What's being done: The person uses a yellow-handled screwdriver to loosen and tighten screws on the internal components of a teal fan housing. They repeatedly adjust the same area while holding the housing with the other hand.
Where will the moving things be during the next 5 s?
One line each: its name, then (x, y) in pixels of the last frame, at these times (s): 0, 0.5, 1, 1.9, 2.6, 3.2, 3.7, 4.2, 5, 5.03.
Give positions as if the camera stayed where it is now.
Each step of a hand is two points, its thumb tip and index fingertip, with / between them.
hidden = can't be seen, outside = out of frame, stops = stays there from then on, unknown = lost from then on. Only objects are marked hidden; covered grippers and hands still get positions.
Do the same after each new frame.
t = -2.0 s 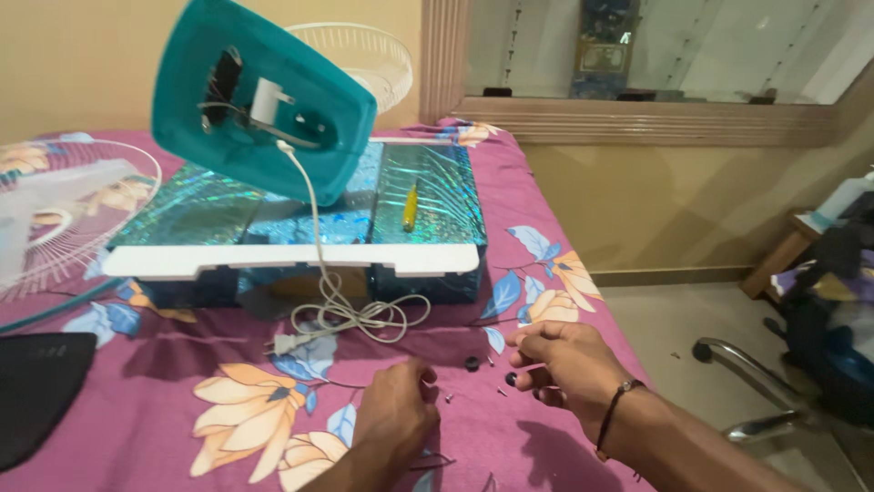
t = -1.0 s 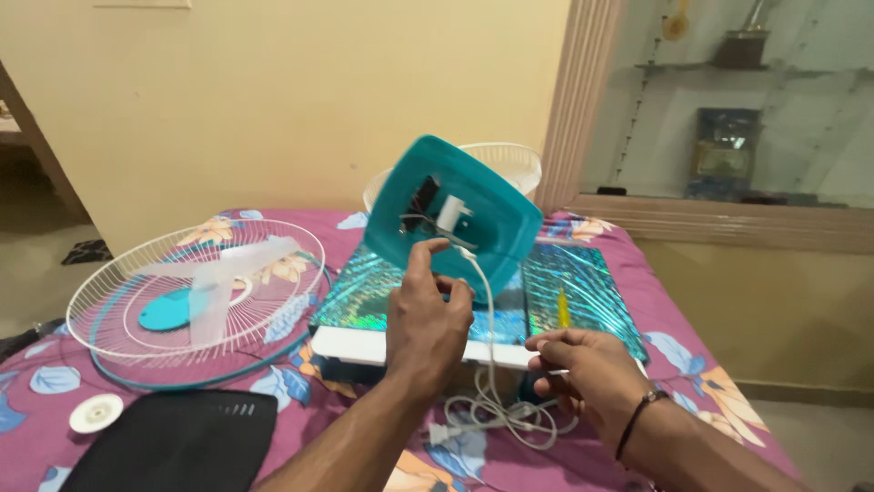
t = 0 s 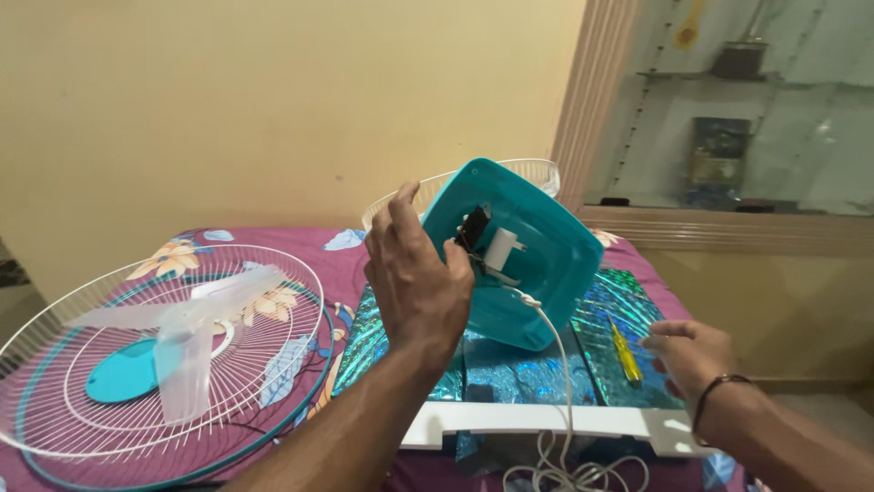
yellow-handled screwdriver: (623, 350) (622, 351) (636, 297) (486, 318) (478, 321) (482, 318) (482, 315) (476, 305) stops
teal fan housing: (511, 253) (508, 257) (498, 266) (516, 265) (510, 266) (510, 266) (511, 264) (508, 261) stops
left hand: (451, 243)/(411, 187) (455, 238)/(400, 171) (476, 231)/(422, 152) (471, 277)/(457, 234) (460, 274)/(449, 235) stops
right hand: (645, 342)/(647, 333) (619, 375)/(632, 350) (627, 319)/(623, 320) (488, 327)/(474, 349) (481, 331)/(468, 351) (483, 324)/(467, 343) (485, 322)/(469, 343) (480, 315)/(470, 336) (501, 330)/(498, 324) (499, 330)/(500, 327)

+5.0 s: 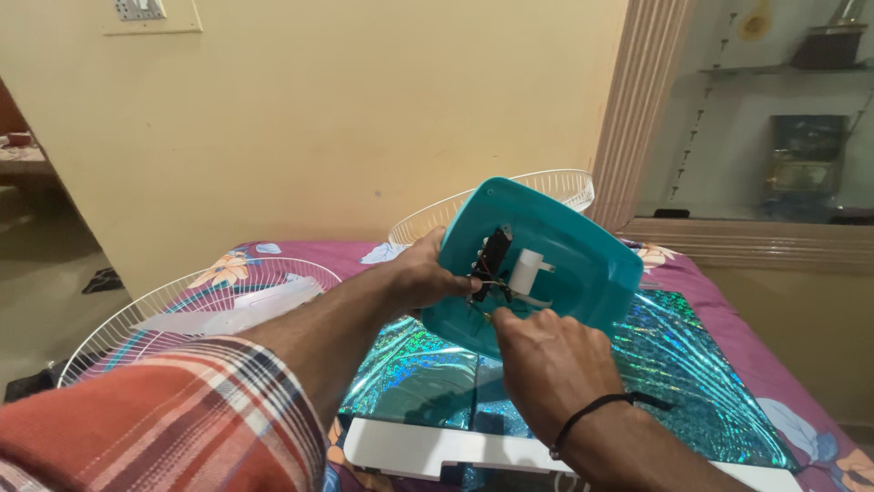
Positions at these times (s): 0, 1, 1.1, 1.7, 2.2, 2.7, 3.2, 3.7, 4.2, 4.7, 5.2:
yellow-handled screwdriver: (489, 316) (504, 333) (504, 333) (491, 324) (494, 315) (509, 326) (505, 332) (502, 332) (500, 333) (498, 319) (507, 319)
right hand: (520, 345)/(521, 343) (516, 328)/(494, 345) (513, 327)/(493, 343) (496, 326)/(496, 348) (520, 340)/(516, 334) (528, 335)/(512, 356) (518, 333)/(500, 354) (513, 332)/(497, 351) (511, 334)/(493, 353) (512, 333)/(514, 326) (516, 326)/(505, 347)

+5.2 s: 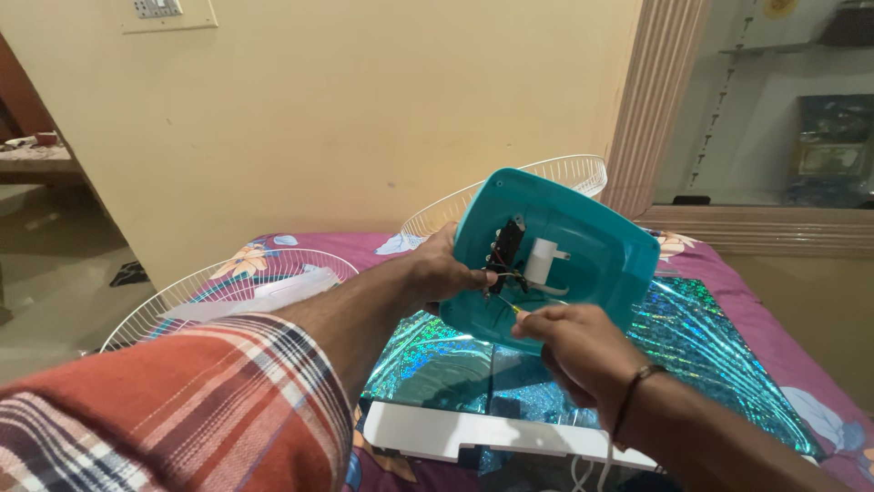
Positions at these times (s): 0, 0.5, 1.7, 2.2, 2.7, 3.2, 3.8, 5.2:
yellow-handled screwdriver: (516, 310) (517, 330) (507, 310) (522, 328) (518, 328) (520, 332) (507, 315) (523, 329)
left hand: (497, 278)/(478, 237) (495, 274)/(483, 240) (495, 273)/(482, 238) (496, 275)/(484, 238) (499, 274)/(489, 237) (498, 275)/(482, 239) (499, 275)/(488, 238) (490, 286)/(493, 249)
right hand: (526, 316)/(515, 338) (532, 324)/(503, 337) (531, 332)/(533, 326) (537, 322)/(506, 336) stops

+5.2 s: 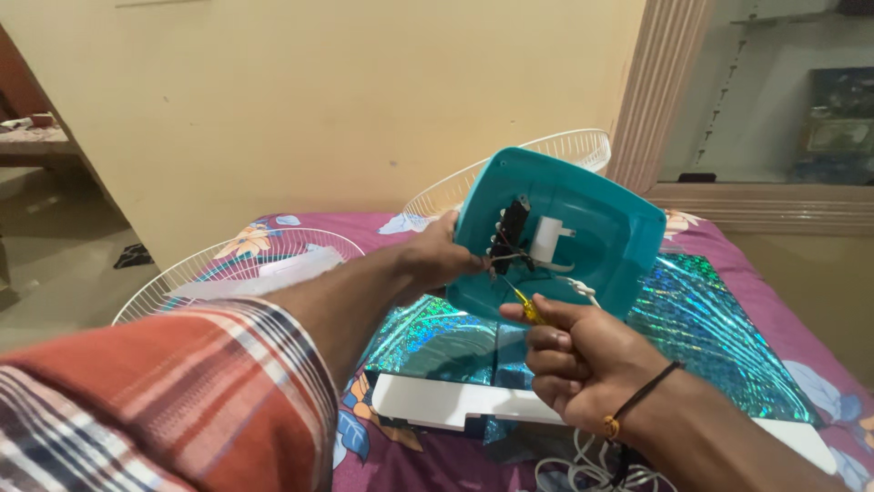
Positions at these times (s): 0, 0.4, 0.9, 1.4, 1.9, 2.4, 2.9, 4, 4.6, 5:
yellow-handled screwdriver: (527, 306) (524, 315) (524, 312) (524, 306) (511, 287) (524, 290) (529, 305) (520, 286) (562, 296) (541, 308)
left hand: (495, 263)/(499, 228) (494, 264)/(487, 223) (494, 263)/(489, 222) (498, 263)/(500, 221) (499, 261)/(499, 218) (494, 258)/(492, 219) (493, 277)/(492, 222) (478, 281)/(497, 222) (498, 268)/(512, 226) (509, 252)/(513, 226)
right hand: (543, 298)/(511, 314) (537, 306)/(506, 320) (538, 302)/(507, 316) (535, 296)/(512, 313) (529, 304)/(537, 306) (537, 296)/(525, 314) (543, 297)/(514, 311) (538, 307)/(545, 306) (564, 283)/(546, 301) (554, 303)/(522, 316)

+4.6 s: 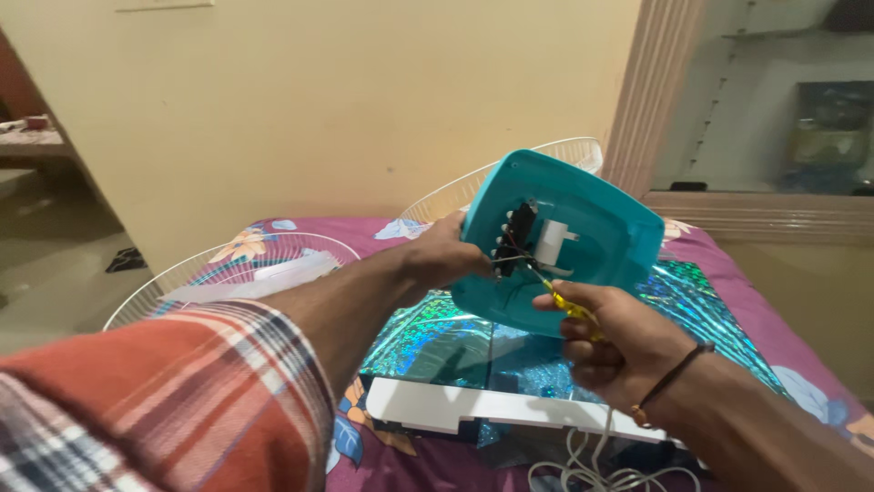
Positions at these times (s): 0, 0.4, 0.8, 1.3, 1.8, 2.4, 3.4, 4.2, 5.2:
yellow-handled screwdriver: (561, 301) (540, 312) (533, 311) (528, 302) (520, 288) (520, 287) (525, 311) hidden (538, 311)
left hand: (497, 272)/(511, 230) (508, 256)/(512, 230) (508, 259)/(505, 236) (501, 260)/(501, 228) (499, 261)/(497, 237) (502, 258)/(496, 229) (493, 289)/(507, 244) (480, 280)/(485, 233) (498, 277)/(498, 233)
right hand: (563, 288)/(545, 306) (553, 308)/(521, 320) (545, 307)/(513, 320) (536, 294)/(519, 307) (525, 297)/(532, 300) (549, 315)/(545, 297) (538, 304)/(506, 311) (549, 314)/(550, 312) (550, 309)/(516, 320)

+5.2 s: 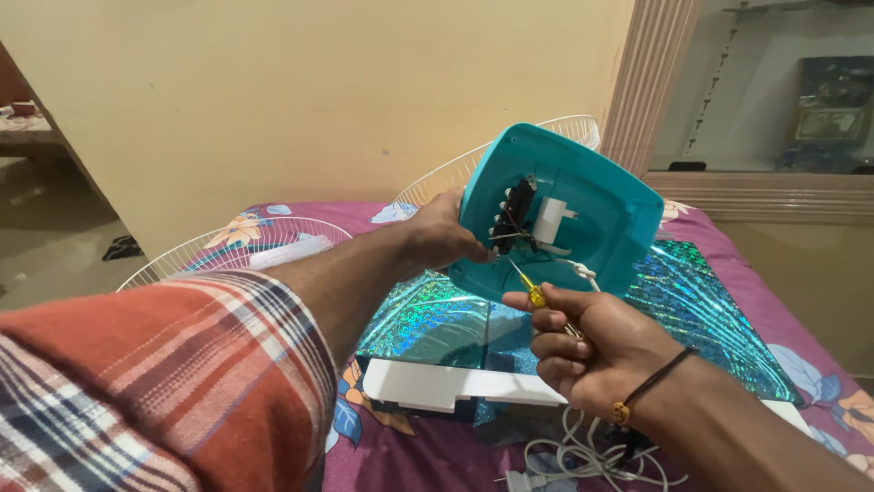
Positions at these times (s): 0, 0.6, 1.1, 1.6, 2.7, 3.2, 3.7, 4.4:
yellow-handled screwdriver: (534, 292) (525, 295) (525, 285) (519, 270) (535, 290) (529, 294) (533, 291) (522, 271)
left hand: (494, 259)/(495, 215) (495, 259)/(495, 212) (476, 257)/(483, 212) (466, 258)/(481, 221) (496, 262)/(498, 211) (496, 263)/(499, 212) (498, 263)/(495, 213) (475, 261)/(483, 216)
right hand: (547, 290)/(513, 301) (541, 290)/(506, 303) (536, 279)/(516, 293) (551, 296)/(553, 284) (548, 282)/(514, 296) (544, 287)/(508, 303) (546, 284)/(510, 300) (534, 267)/(531, 293)

